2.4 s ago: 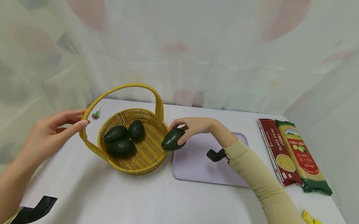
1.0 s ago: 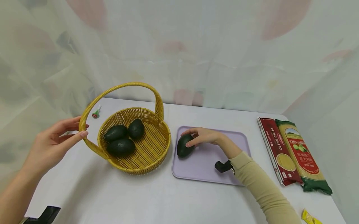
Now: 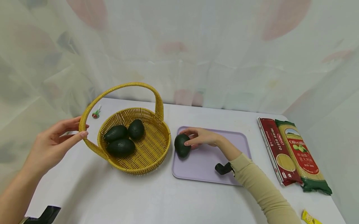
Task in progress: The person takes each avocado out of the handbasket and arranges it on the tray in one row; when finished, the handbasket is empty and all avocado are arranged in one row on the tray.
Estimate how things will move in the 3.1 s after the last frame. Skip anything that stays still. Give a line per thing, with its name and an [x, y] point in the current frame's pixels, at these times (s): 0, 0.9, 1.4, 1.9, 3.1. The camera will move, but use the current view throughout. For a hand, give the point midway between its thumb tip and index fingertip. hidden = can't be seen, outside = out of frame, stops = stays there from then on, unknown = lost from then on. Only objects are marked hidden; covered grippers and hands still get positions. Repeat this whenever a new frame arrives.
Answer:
right hand: [179, 140] [180, 138] [182, 135] [180, 126] [132, 119]

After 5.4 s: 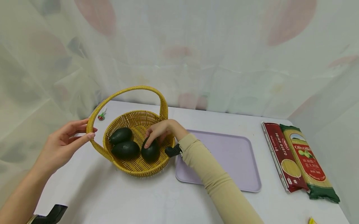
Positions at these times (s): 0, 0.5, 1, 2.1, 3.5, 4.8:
dark green avocado: [150, 150] [149, 145] [156, 140] [188, 136] [208, 147] [203, 147]
right hand: [141, 144] [140, 142] [150, 137] [186, 133] [204, 142] [201, 144]

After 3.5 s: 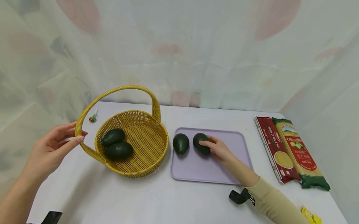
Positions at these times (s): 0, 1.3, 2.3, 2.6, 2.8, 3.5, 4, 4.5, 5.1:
right hand: [198, 140] [196, 141] [197, 142] [197, 141] [198, 140] [197, 134] [182, 133] [164, 131] [138, 128]

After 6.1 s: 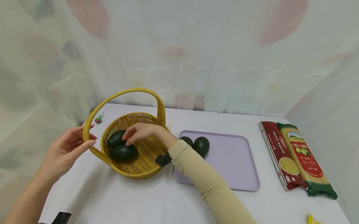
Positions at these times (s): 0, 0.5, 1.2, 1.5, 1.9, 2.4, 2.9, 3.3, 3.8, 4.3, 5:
dark green avocado: [123, 153] [124, 153] [125, 153] [130, 154] [134, 150] [143, 149] [148, 144] [160, 142] [178, 139] [193, 143] [214, 146]
right hand: [120, 142] [121, 149] [124, 152] [126, 152] [130, 148] [138, 147] [147, 141] [160, 139] [178, 137] [196, 141] [217, 143]

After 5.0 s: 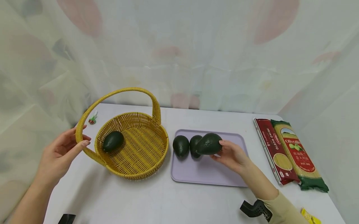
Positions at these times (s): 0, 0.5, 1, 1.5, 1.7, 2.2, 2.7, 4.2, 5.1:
dark green avocado: [210, 144] [218, 146] [219, 147] [217, 148] stops
right hand: [213, 142] [221, 143] [220, 143] [216, 142] [215, 142] [213, 140] [213, 142] [214, 144] [216, 142]

